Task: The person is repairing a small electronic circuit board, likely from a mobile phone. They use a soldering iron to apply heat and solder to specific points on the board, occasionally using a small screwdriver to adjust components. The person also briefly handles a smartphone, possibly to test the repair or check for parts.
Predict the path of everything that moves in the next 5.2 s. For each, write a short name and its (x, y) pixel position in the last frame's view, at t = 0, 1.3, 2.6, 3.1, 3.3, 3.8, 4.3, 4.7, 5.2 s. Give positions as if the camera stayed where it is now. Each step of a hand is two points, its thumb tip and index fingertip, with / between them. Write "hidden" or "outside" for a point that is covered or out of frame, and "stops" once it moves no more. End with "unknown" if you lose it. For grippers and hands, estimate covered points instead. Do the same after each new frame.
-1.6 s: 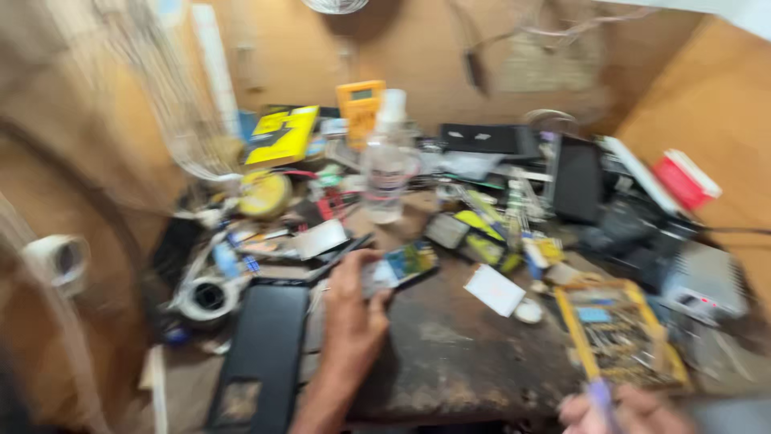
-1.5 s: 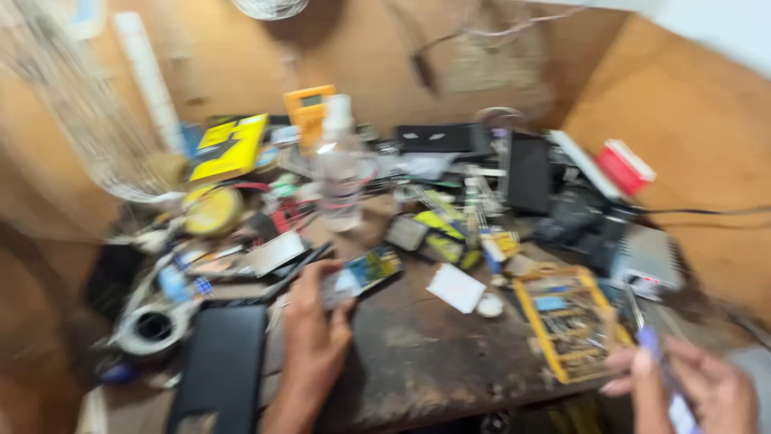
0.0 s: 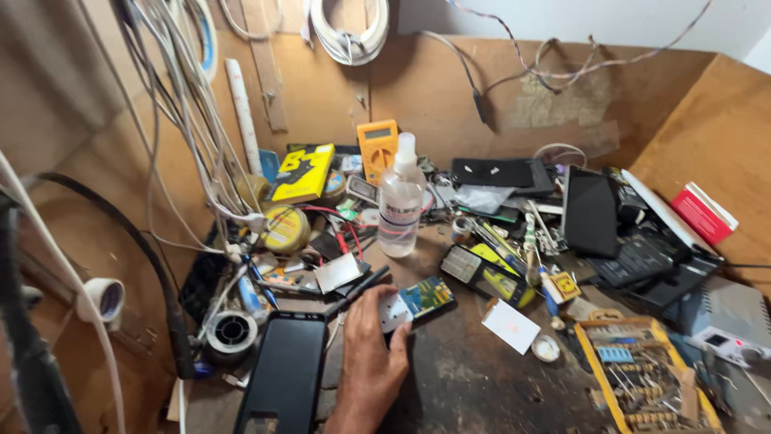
flux jar with yellow-label lid: (284, 229) (284, 229) (315, 242) (337, 265) (365, 290) (418, 352) (299, 239) (287, 239) (286, 242)
left hand: (404, 326)/(391, 292) (312, 276)/(299, 257) (332, 234)/(298, 247) (291, 240)/(346, 247) (383, 308)/(357, 261) (424, 367)/(399, 315) (325, 240)/(269, 223) (321, 253)/(277, 232) (277, 191)/(256, 165)
right hand: (716, 349)/(722, 342) (454, 318)/(461, 305) (454, 316)/(458, 301) (452, 315)/(456, 301) (448, 316)/(455, 296) (407, 383)/(414, 312) (431, 324)/(452, 293) (434, 317)/(451, 292) (427, 304)/(440, 287)

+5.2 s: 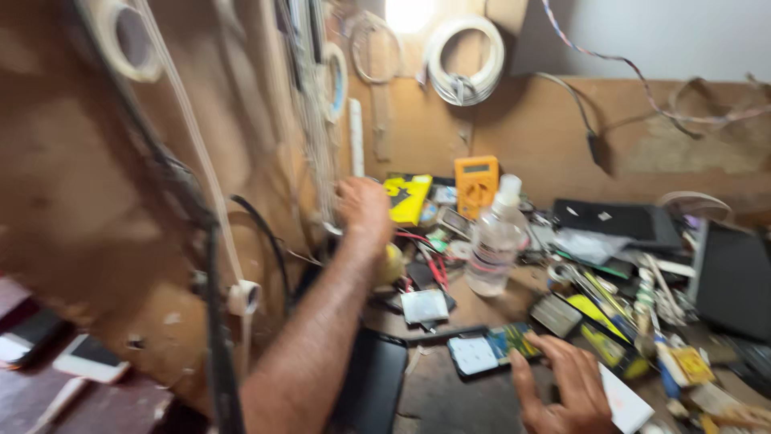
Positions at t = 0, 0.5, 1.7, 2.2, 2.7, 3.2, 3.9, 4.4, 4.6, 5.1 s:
translucent amber flux jar: hidden hidden (512, 354) (463, 357) (397, 344) (443, 377) (472, 395) (475, 393) (479, 365) (478, 364)
round jar lid with pink label: hidden hidden (522, 332) (508, 335) (418, 282) (422, 293) stops
blue-handled screwdriver: (666, 375) (666, 375) (666, 375) (666, 375) (666, 375) (666, 375) (671, 375) (750, 356) outside (537, 412)
yellow matchbox: (689, 365) (689, 365) (689, 365) (689, 365) (689, 365) (694, 358) (700, 348) (707, 356) stops
left hand: (376, 214)/(360, 188) (372, 223)/(356, 203) (466, 357)/(457, 320) (437, 342)/(456, 315) (350, 330)/(394, 314) (400, 350)/(445, 332) (428, 363)/(474, 354) (436, 362)/(479, 346) (441, 330)/(491, 333) (446, 329)/(495, 337)
right hand: (517, 354)/(534, 338) (523, 358)/(539, 341) (544, 355)/(512, 326) (502, 367)/(497, 319) (400, 293)/(425, 257) (679, 329)/(692, 332) (673, 359)/(699, 368) (733, 355)/(756, 355) outside (540, 425)/(539, 394)

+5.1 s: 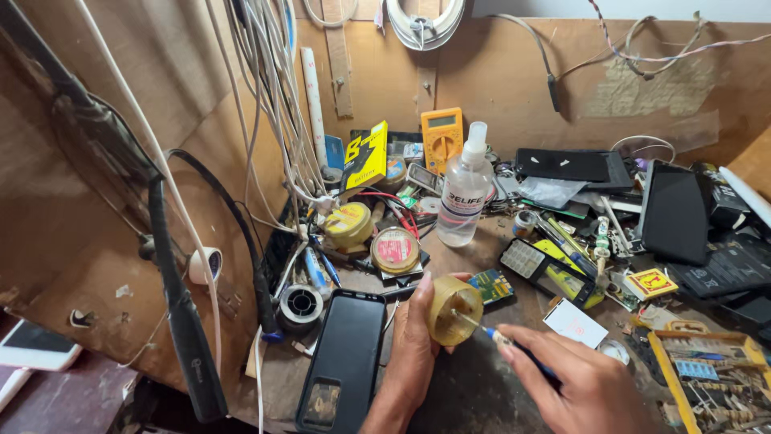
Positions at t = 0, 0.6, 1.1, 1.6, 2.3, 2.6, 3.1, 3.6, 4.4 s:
translucent amber flux jar: (453, 310) (458, 312) (452, 308) (451, 278) (569, 236) (583, 236) stops
blue-handled screwdriver: (508, 346) (503, 357) (509, 363) (602, 368) (690, 376) (701, 375) (642, 351) (606, 345) (530, 329)
left hand: (421, 280)/(467, 283) (428, 281)/(471, 287) (418, 281)/(464, 283) (434, 267)/(446, 256) (596, 260)/(557, 204) (606, 253)/(579, 188) (567, 290)/(549, 274) (538, 290)/(524, 271) (472, 320)/(455, 277)
right hand: (511, 357)/(509, 331) (495, 358)/(496, 337) (524, 361)/(508, 367) (620, 363)/(578, 368) (705, 373)/(654, 364) (712, 367)/(659, 359) (648, 341)/(609, 340) (616, 339)/(579, 338) (539, 323)/(527, 343)

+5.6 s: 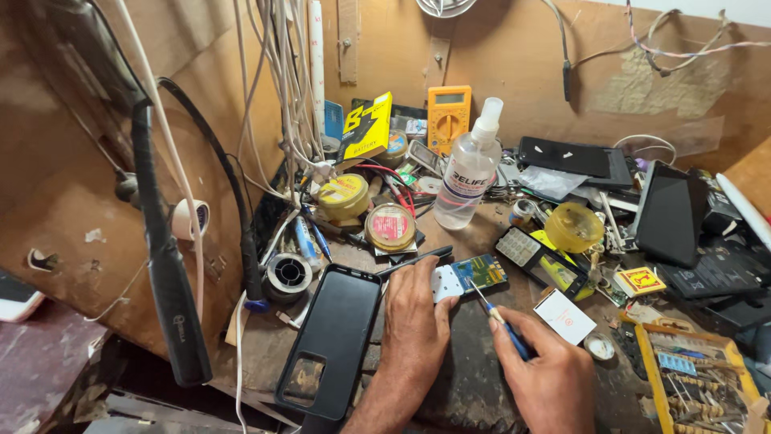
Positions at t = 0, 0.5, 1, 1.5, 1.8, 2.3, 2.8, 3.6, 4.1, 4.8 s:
blue-handled screwdriver: (504, 324) (501, 327) (504, 334) (507, 331) (506, 337) (611, 334) (648, 362) (565, 320) (590, 288) (567, 360)
small white-backed LCD panel: (564, 316) (564, 316) (564, 316) (564, 316) (564, 316) (564, 316) (575, 318) (486, 296) (482, 326) (482, 301)
phone circuit board with white keypad: (466, 278) (466, 277) (466, 276) (466, 276) (467, 276) (485, 279) (537, 296) stops
left hand: (451, 302)/(434, 260) (452, 302)/(434, 260) (451, 302)/(434, 258) (450, 302)/(434, 262) (450, 300)/(434, 262) (454, 291)/(439, 263) (586, 325)/(526, 288) (489, 289)/(483, 285) (487, 323)/(475, 300) (484, 308)/(469, 290)
right hand: (496, 326)/(505, 310) (494, 327)/(502, 311) (499, 335)/(507, 316) (501, 335)/(510, 314) (498, 339)/(506, 317) (609, 350)/(623, 332) (653, 379)/(651, 369) (577, 339)/(551, 338) (589, 298)/(572, 300) (561, 359)/(570, 349)

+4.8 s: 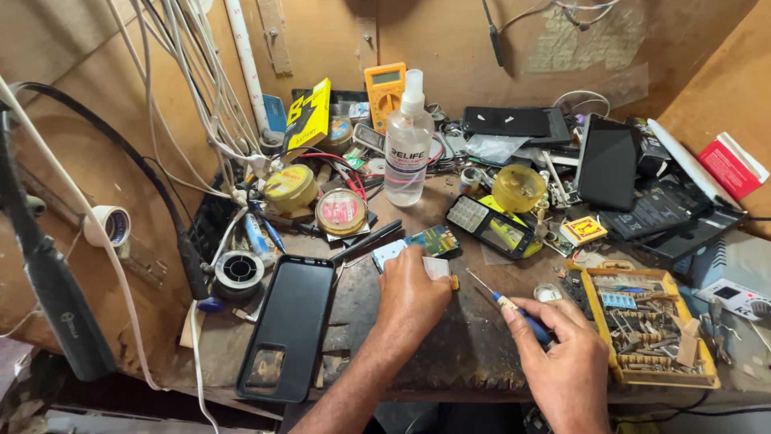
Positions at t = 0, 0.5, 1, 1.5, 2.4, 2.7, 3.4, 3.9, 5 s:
blue-handled screwdriver: (514, 311) (502, 320) (493, 324) (495, 322) (500, 331) (495, 327) (498, 316) (504, 318) (603, 250)
right hand: (509, 311)/(517, 300) (495, 321)/(501, 308) (488, 327)/(493, 311) (489, 324)/(495, 308) (493, 333)/(498, 319) (489, 328)/(495, 313) (497, 310)/(499, 304) (505, 313)/(505, 306) (603, 259)/(614, 257)

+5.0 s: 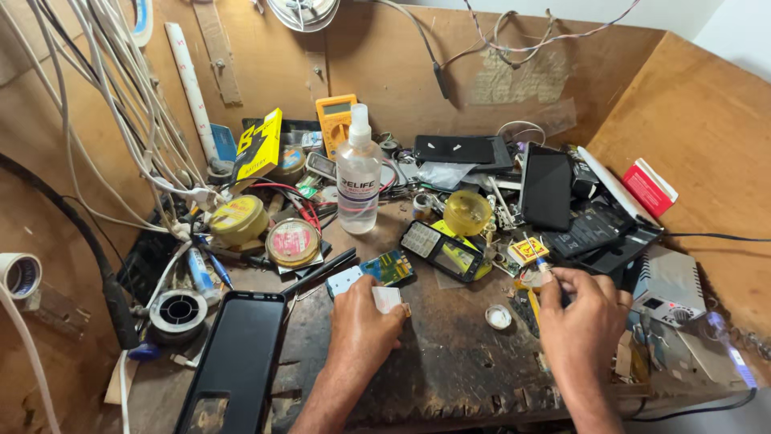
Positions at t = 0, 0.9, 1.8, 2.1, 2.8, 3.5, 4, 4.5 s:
purple soldering iron: (731, 350) (731, 350) (731, 350) (731, 343) (745, 348) (738, 352) outside (577, 379)
blue-handled screwdriver: (545, 270) (509, 294) stops
left hand: (402, 307)/(381, 293) (402, 307)/(383, 302) (402, 306)/(382, 292) (395, 308)/(366, 285) (453, 298)/(454, 290) (449, 305)/(465, 289) (471, 321)/(468, 315) (429, 324)/(427, 325)
right hand: (546, 278)/(556, 276) (729, 383)/(739, 380) (695, 369)/(710, 344) (723, 355)/(725, 349) (733, 353)/(737, 350) (723, 362)/(734, 357) (751, 393)/(757, 391) (541, 384)/(543, 364)

